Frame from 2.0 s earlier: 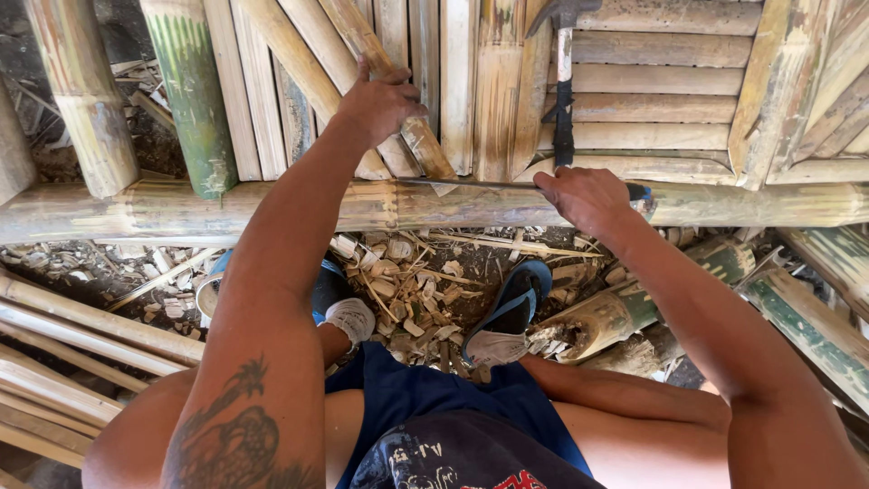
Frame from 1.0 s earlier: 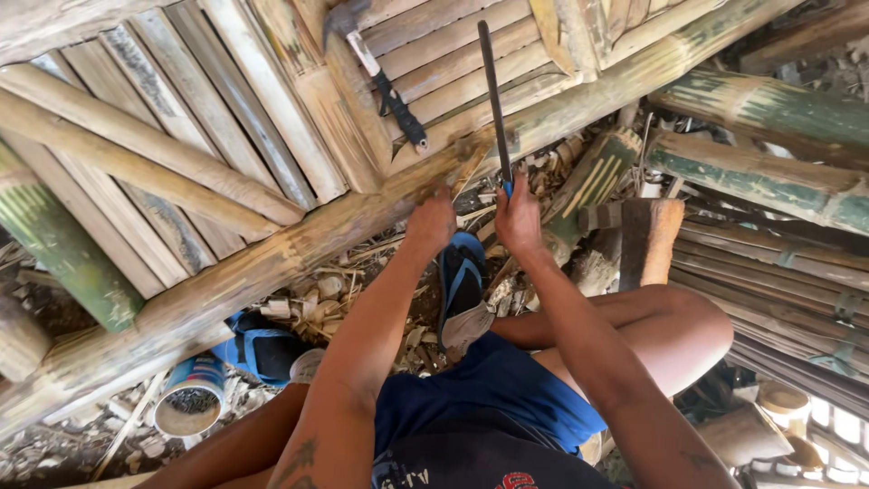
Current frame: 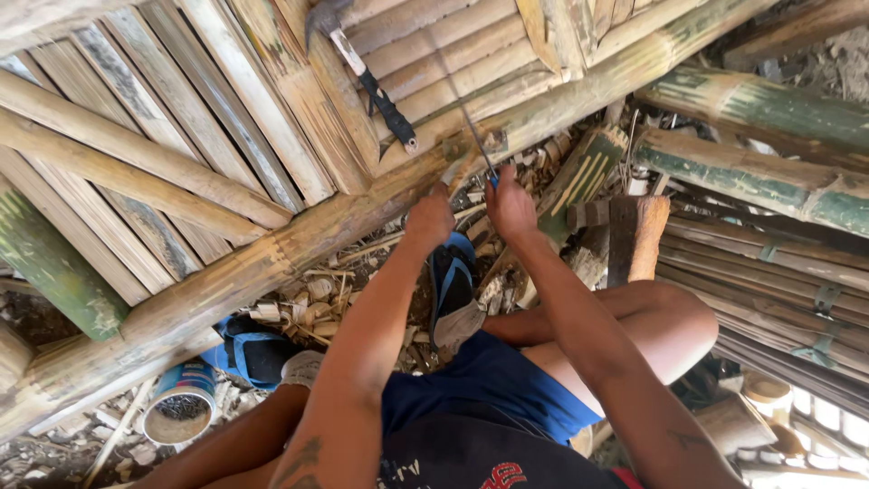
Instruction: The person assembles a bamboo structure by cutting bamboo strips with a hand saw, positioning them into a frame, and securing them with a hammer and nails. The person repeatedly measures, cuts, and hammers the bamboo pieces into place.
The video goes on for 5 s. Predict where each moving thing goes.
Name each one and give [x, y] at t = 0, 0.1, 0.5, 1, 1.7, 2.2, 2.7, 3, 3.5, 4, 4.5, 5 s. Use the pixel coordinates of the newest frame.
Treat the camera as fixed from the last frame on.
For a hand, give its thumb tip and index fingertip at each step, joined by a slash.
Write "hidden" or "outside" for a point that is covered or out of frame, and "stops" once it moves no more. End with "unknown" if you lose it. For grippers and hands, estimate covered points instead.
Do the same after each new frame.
machete with blue handle: [464, 115] [460, 115] [569, 89] [532, 93] [483, 121] [470, 110] [498, 141] [487, 28] stops
bamboo strip: [456, 177] [457, 173] [463, 174] [463, 176] [366, 239] [367, 178] [354, 178] [196, 131] [175, 154] [196, 155] stops
left hand: [446, 210]/[440, 196] [445, 212]/[441, 195] [445, 214]/[442, 195] [443, 216]/[438, 192] [438, 178]/[433, 179] [435, 153]/[442, 129] [418, 160]/[429, 136] [279, 201]/[313, 160] [234, 193]/[222, 144] [230, 185]/[206, 131] stops
right hand: [485, 181]/[503, 169] [486, 187]/[504, 171] [515, 173]/[529, 159] [509, 179]/[527, 163] [492, 188]/[509, 179] [494, 175]/[508, 166] [494, 160]/[518, 141] [451, 126]/[458, 97] [295, 217]/[293, 191] [297, 211]/[299, 191] stops

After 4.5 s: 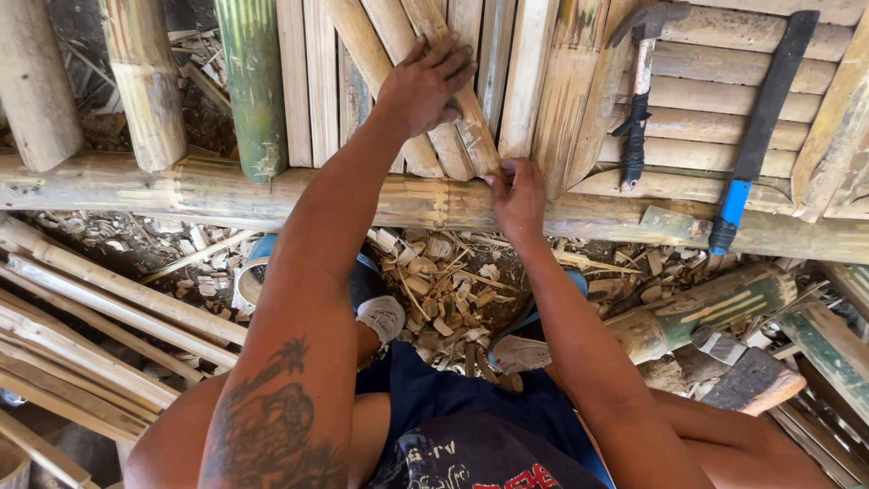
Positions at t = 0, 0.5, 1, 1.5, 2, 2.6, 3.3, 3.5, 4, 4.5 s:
claw hammer: [639, 95] [639, 95] [619, 95] [353, 198] [296, 264] [349, 254] [592, 197] [583, 190] [567, 171] [560, 176]
bamboo strip: [455, 79] [452, 74] [435, 79] [399, 89] [399, 89] [399, 89] [485, 60] [479, 67] [475, 60] [474, 57]
left hand: [456, 122]/[472, 64] [456, 119]/[467, 64] [442, 125]/[458, 63] [275, 272]/[268, 270] [303, 288]/[306, 287] [212, 260]/[215, 251] [522, 149]/[522, 141] [514, 157]/[516, 147] [509, 161]/[506, 158] [514, 161]/[509, 158]
right hand: [491, 177]/[506, 164] [491, 176]/[503, 163] [607, 121]/[634, 93] [371, 227]/[367, 202] [322, 279]/[315, 252] [372, 280]/[363, 248] [591, 222]/[597, 195] [585, 219]/[594, 170] [566, 205]/[573, 152] [564, 211]/[571, 154]

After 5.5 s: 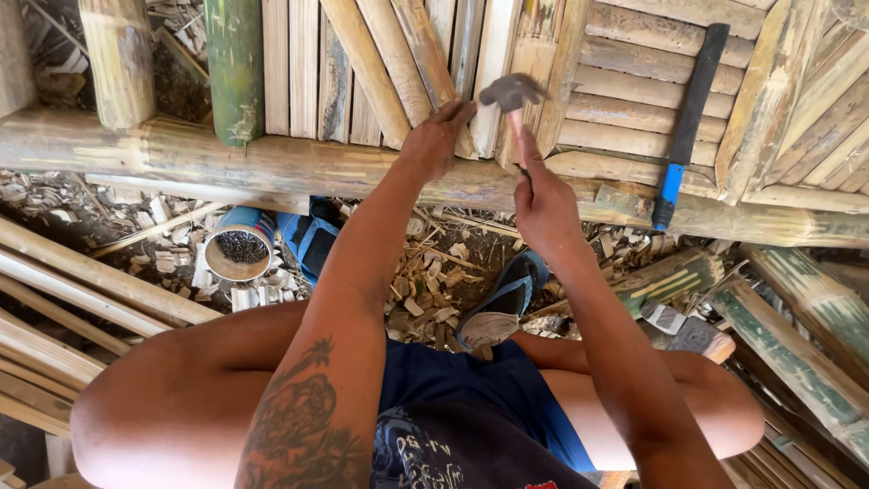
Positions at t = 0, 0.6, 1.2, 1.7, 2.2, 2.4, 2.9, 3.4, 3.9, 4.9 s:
claw hammer: [520, 143] [506, 153] [500, 169] [388, 160] [341, 178] [351, 177] [421, 31] [466, 4] outside outside
bamboo strip: [429, 57] [424, 48] [409, 29] stops
left hand: [440, 153]/[469, 105] [432, 146]/[470, 101] [438, 148]/[470, 104] [189, 160]/[196, 141] [267, 267]/[269, 267] [262, 279]/[265, 275] [250, 64]/[241, 55] outside outside outside
right hand: [521, 180]/[529, 128] [513, 190]/[515, 143] [508, 207]/[503, 159] [371, 230]/[354, 184] [312, 244]/[296, 214] [316, 231]/[301, 200] [381, 60]/outside outside outside outside

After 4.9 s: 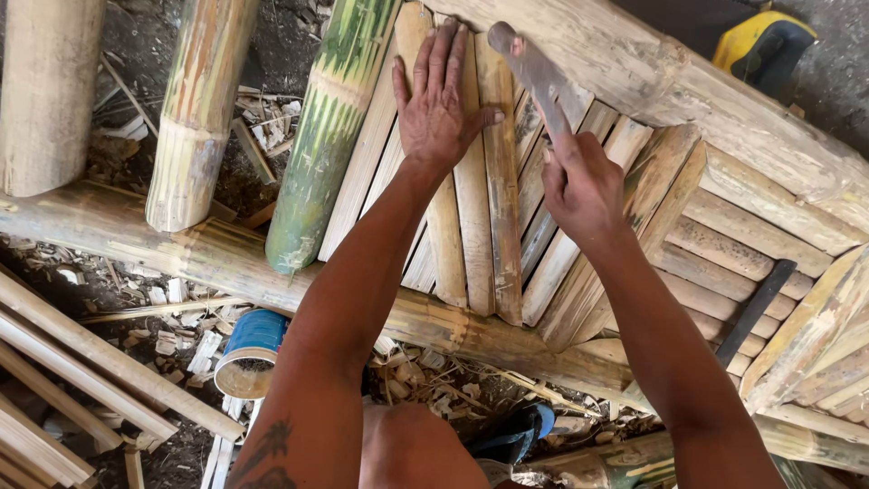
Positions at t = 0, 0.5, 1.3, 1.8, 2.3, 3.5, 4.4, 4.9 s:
claw hammer: [547, 106] [536, 91] [519, 125] [456, 168] stops
bamboo strip: [111, 353] [111, 353] [111, 353] [111, 353] [86, 383] [138, 440] [412, 199] [524, 193]
blue can of nails: [253, 356] [253, 356] [253, 356] [253, 356] [263, 389] [346, 387] stops
left hand: [507, 120]/[459, 25] [504, 118]/[455, 28] [474, 137]/[440, 57] [217, 334]/[214, 313] [190, 457]/[128, 453] outside [320, 301]/[313, 263] [488, 205]/[478, 192]
right hand: [552, 148]/[556, 107] [546, 131]/[541, 87] [515, 172]/[525, 126] [333, 257]/[313, 234] [245, 424]/[226, 406] [211, 411]/[125, 412] [445, 338]/[466, 297] [525, 315]/[555, 289]

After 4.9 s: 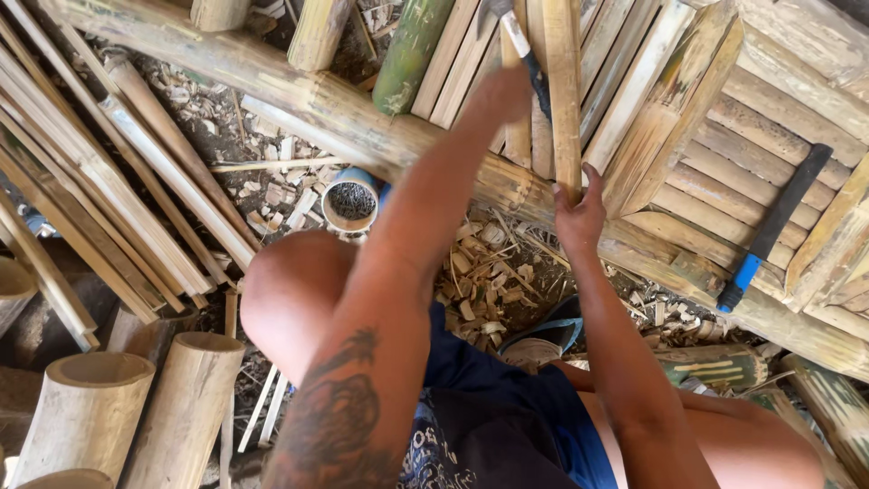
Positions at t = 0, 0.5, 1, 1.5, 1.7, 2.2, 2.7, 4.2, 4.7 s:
machete with blue handle: [775, 227] [775, 227] [747, 235] [735, 259] [799, 291] [801, 288] [731, 228] [607, 127] [615, 136]
bamboo strip: [562, 88] [572, 121] [635, 256] [610, 269] [611, 266] [609, 265] [557, 211] [556, 133] [554, 141]
left hand: [528, 89]/[521, 82] [598, 116]/[567, 85] [639, 266]/[643, 251] [604, 277]/[609, 268] [602, 276]/[609, 264] [601, 273]/[612, 258] [606, 211]/[596, 188] [562, 114]/[578, 116] [550, 143]/[580, 138]
right hand: [557, 188]/[586, 165] [597, 213]/[617, 187] [702, 282]/[738, 275] [668, 303]/[684, 308] [709, 316]/[731, 322] [714, 310]/[729, 317] [638, 275]/[646, 278] [567, 196]/[584, 191] [568, 195]/[590, 191]

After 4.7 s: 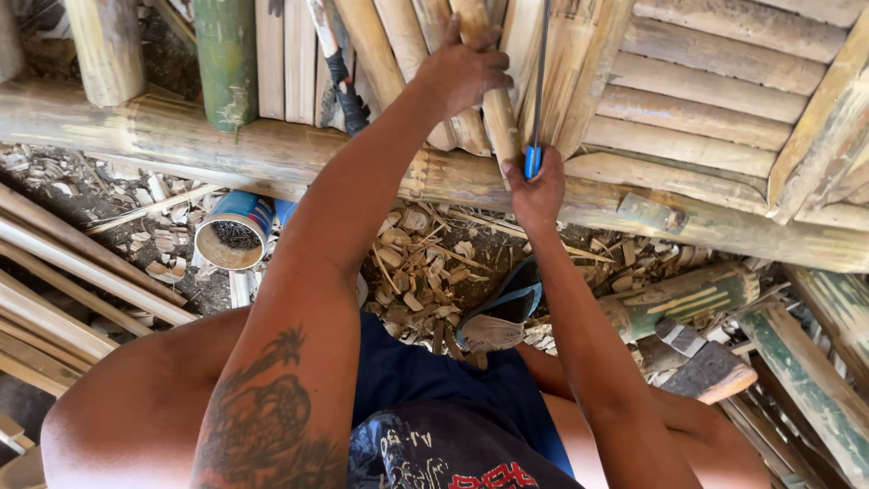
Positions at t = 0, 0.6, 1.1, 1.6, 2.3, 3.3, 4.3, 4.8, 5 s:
machete with blue handle: [540, 82] [578, 97] [606, 205] [602, 194] [579, 186] [708, 204] [675, 190] [658, 187] [685, 192]
bamboo strip: [492, 82] [490, 87] [497, 97] [499, 97] [498, 101] [618, 229] [614, 243] [606, 231] [494, 112]
left hand: [473, 101]/[506, 85] [473, 118]/[513, 88] [478, 118]/[516, 88] [478, 121]/[516, 90] [477, 120]/[513, 90] [581, 257]/[579, 236] [564, 270]/[574, 240] [576, 262]/[580, 228] [527, 183]/[565, 164]
right hand: [506, 164]/[530, 152] [553, 180]/[565, 168] [625, 215]/[637, 216] [619, 205]/[629, 200] [607, 200]/[616, 198] [643, 273]/[673, 265] [635, 255]/[661, 251] [609, 260]/[632, 256] [615, 240]/[642, 243]

